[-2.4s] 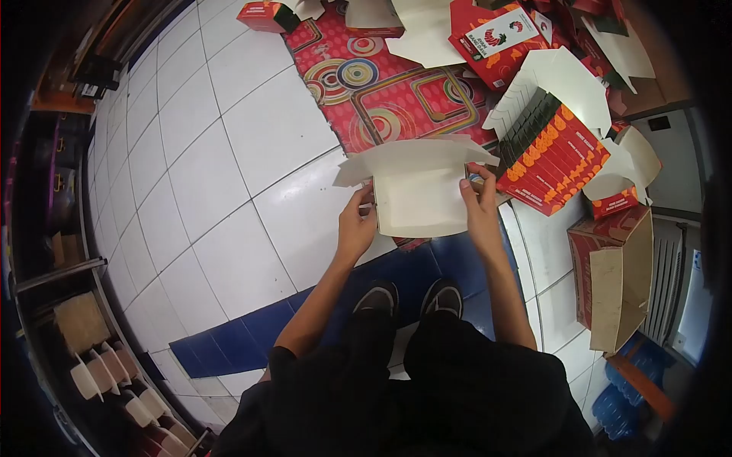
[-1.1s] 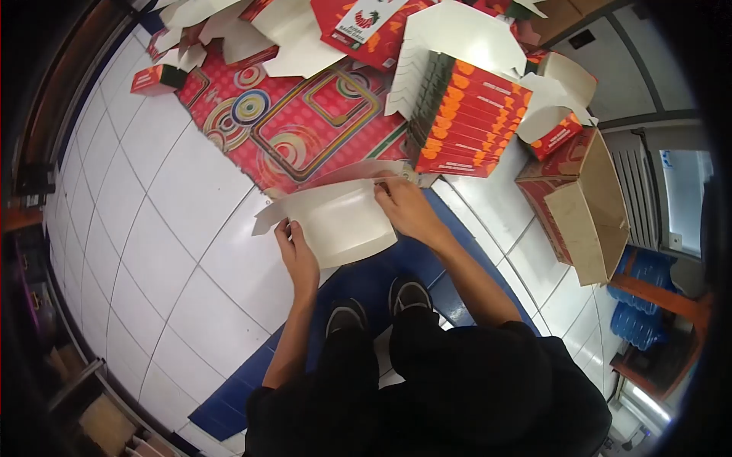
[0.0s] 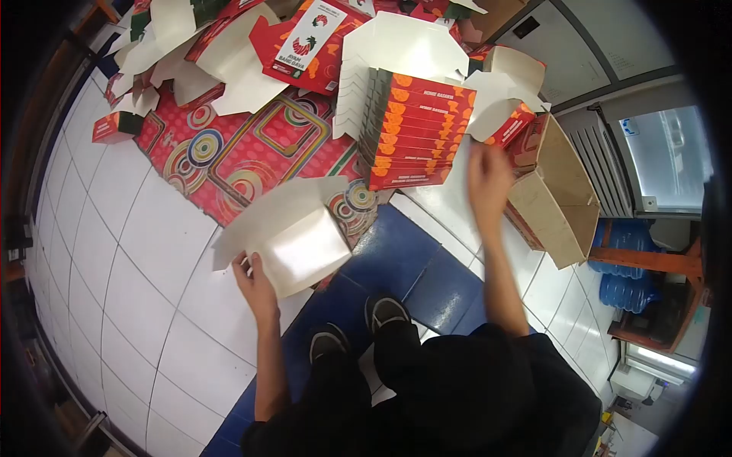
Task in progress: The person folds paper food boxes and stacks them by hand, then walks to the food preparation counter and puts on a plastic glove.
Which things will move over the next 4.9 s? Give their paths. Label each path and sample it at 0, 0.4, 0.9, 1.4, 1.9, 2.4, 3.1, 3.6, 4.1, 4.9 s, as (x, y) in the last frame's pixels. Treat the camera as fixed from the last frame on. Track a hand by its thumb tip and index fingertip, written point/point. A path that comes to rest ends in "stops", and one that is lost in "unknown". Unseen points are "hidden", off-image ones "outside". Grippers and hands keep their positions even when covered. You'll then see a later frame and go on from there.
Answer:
stack of nested paper food boxes: (292, 242) (289, 227) (299, 226) (303, 228) (304, 260) (303, 246) (306, 236) (302, 223) (300, 208) (300, 210)
red paper food box: (501, 110) (498, 117) (528, 86) (446, 190) (297, 224) (307, 230) (308, 228) (294, 193) (295, 207) (297, 210)
left hand: (254, 255)/(249, 251) (255, 246)/(247, 243) (260, 241)/(252, 237) (260, 243)/(260, 235) (258, 253)/(255, 239) (255, 252)/(258, 240) (260, 247)/(256, 235) (243, 212)/(246, 214) (250, 209)/(254, 213) (253, 215)/(253, 215)
right hand: (476, 151)/(474, 152) (511, 104)/(517, 100) (563, 115)/(562, 111) (508, 191)/(496, 168) (324, 197)/(325, 178) (342, 197)/(336, 181) (341, 185)/(346, 192) (449, 131)/(442, 127) (518, 112)/(515, 104) (530, 83)/(534, 73)

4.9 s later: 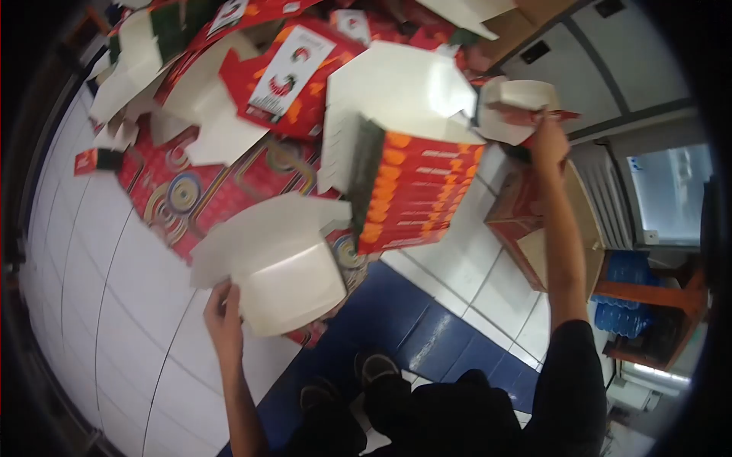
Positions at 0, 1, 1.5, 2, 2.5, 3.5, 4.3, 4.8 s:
stack of nested paper food boxes: (284, 276) hidden hidden hidden (290, 322) (295, 303) (234, 374) (234, 374)
red paper food box: (520, 110) (291, 370) (299, 338) (276, 311) (288, 314) (295, 304) (229, 370) hidden
red paper food box: hidden (529, 166) (529, 166) (529, 166) (529, 166) (505, 123) (361, 405) (274, 408)
left hand: (233, 286)/(235, 281) (256, 376)/(246, 336) (249, 343)/(245, 315) (241, 317)/(249, 301) (249, 323)/(244, 305) (240, 312)/(240, 311) (295, 446)/(256, 358) (232, 365)/(226, 334)
right hand: (540, 121)/(545, 109) (285, 448)/(254, 434) (349, 295)/(346, 283) (323, 281)/(333, 258) (339, 282)/(336, 260) (506, 142)/(507, 145) (539, 333)/(535, 323) (406, 330)/(437, 261)

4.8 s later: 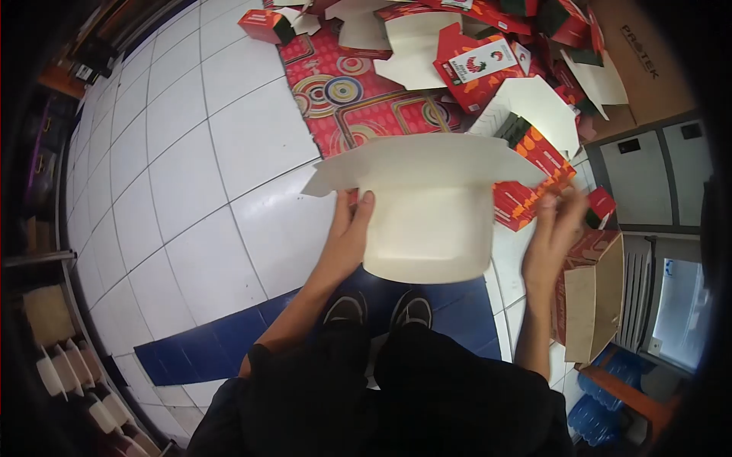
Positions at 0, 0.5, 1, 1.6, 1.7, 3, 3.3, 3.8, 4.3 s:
stack of nested paper food boxes: (407, 176) (407, 176) (413, 211) (422, 204) (429, 201) (407, 187) (410, 187) (404, 190) (402, 199)
red paper food box: (427, 215) (418, 183) (419, 193) (423, 200) (430, 194) (413, 181) (417, 180) (412, 183) (411, 192)
red paper food box: (599, 208) (599, 208) (599, 208) (599, 208) (599, 208) (600, 206) (600, 208) (601, 209) (608, 196)
left hand: (369, 194)/(366, 177) (358, 174)/(359, 169) (367, 183)/(368, 180) (367, 184)/(367, 177) (370, 183)/(368, 176) (364, 159)/(364, 162) (366, 159)/(366, 162) (361, 159)/(363, 161) (358, 163)/(358, 165)
right hand: (542, 193)/(558, 177) (472, 178)/(471, 175) (466, 193)/(464, 179) (464, 189)/(463, 189) (464, 188)/(464, 189) (591, 213)/(595, 201) (582, 211)/(583, 203) (585, 212)/(584, 192) (602, 201)/(605, 181)

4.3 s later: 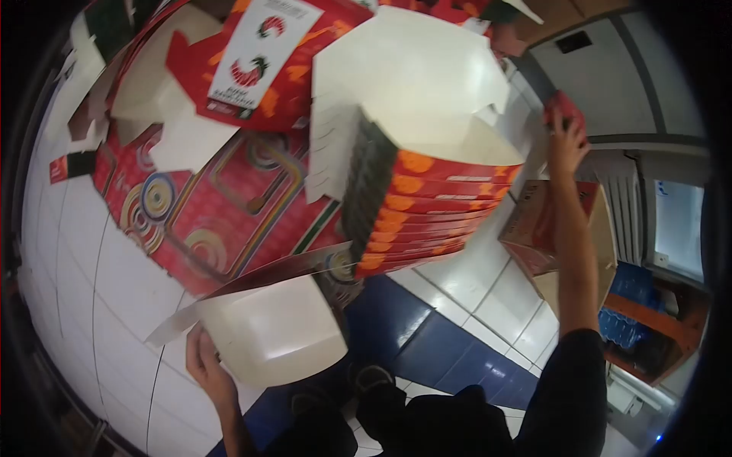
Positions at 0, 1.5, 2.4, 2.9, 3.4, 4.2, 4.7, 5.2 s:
stack of nested paper food boxes: (272, 326) (197, 398) (272, 381) (270, 396) (269, 407) (259, 410) outside outside
red paper food box: (564, 117) outside (241, 408) (252, 412) (261, 429) (250, 427) outside outside
red paper food box: (261, 59) (261, 59) (261, 59) (261, 59) (261, 59) (261, 59) (261, 57) (189, 2)
left hand: (199, 336)/(206, 323) (235, 420)/(210, 377) (215, 365)/(211, 341) (223, 371)/(216, 347) (223, 378)/(215, 353) (215, 374)/(216, 357) (203, 384)/(205, 380) (198, 417)/(200, 412)
right hand: (559, 132)/(557, 106) (417, 437)/(393, 378) (315, 350)/(318, 313) (332, 359)/(322, 309) (312, 353)/(309, 315) (315, 316)/(328, 300) (217, 44)/(209, 16) unknown

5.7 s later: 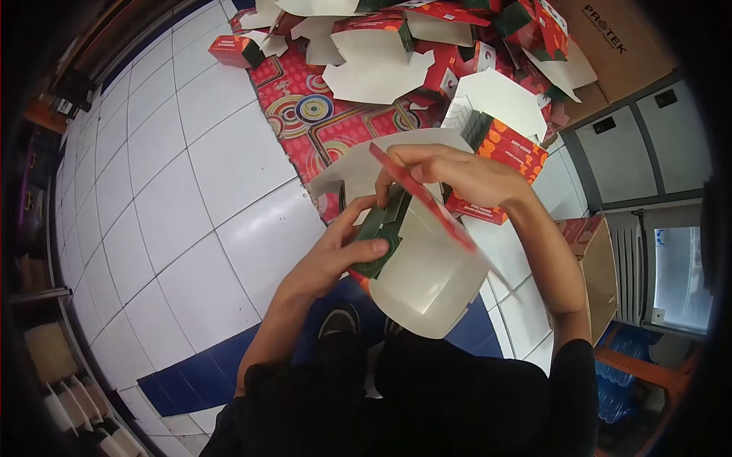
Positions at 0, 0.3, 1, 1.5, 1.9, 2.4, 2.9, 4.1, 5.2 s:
stack of nested paper food boxes: (360, 177) (360, 177) (360, 177) (351, 230) (394, 214) (397, 210) (388, 210) (388, 210) (383, 223)
red paper food box: (423, 257) (423, 259) (414, 194) (397, 185) (398, 201) (399, 204) (390, 207) (390, 207) hidden
red paper food box: (375, 57) (375, 57) (375, 57) (375, 57) (375, 57) (375, 57) (375, 57) (350, 31) (394, 188)
left hand: (381, 239)/(383, 195) (385, 237)/(380, 206) (359, 201)/(353, 191) (331, 194)/(337, 189) (341, 198)/(344, 188) (345, 198)/(346, 190) (348, 125)/(351, 109) (330, 86)/(231, 8) (339, 194)/(343, 187)
right hand: (424, 172)/(399, 184) (405, 183)/(395, 194) (480, 177)/(460, 167) (446, 158)/(443, 155) (456, 177)/(443, 174) (448, 179)/(448, 182) (483, 186)/(485, 184) (420, 126)/(525, 63) (451, 166)/(453, 161)

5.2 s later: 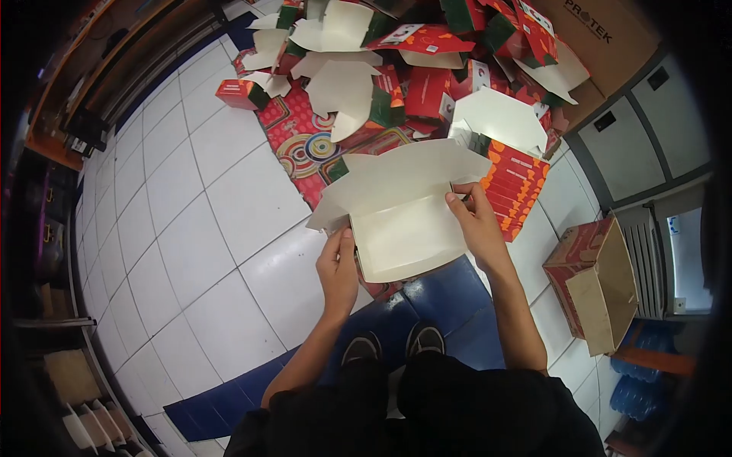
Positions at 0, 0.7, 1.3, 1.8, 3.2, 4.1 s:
stack of nested paper food boxes: (395, 254) (408, 242) (411, 237) (409, 235) (364, 255) (403, 237)
red paper food box: (403, 219) (410, 238) (415, 233) (412, 232) hidden hidden
red paper food box: (341, 169) (341, 169) (341, 169) (341, 169) (437, 228) (404, 227)
left hand: (349, 232)/(353, 224) (354, 238)/(353, 227) (298, 220)/(301, 227) (329, 254)/(333, 232) (332, 241)/(345, 242) (358, 244)/(348, 225)
right hand: (450, 196)/(453, 189) (460, 204)/(456, 201) (456, 202)/(459, 200) (457, 218)/(461, 204) (487, 185)/(481, 188) (471, 196)/(460, 190)

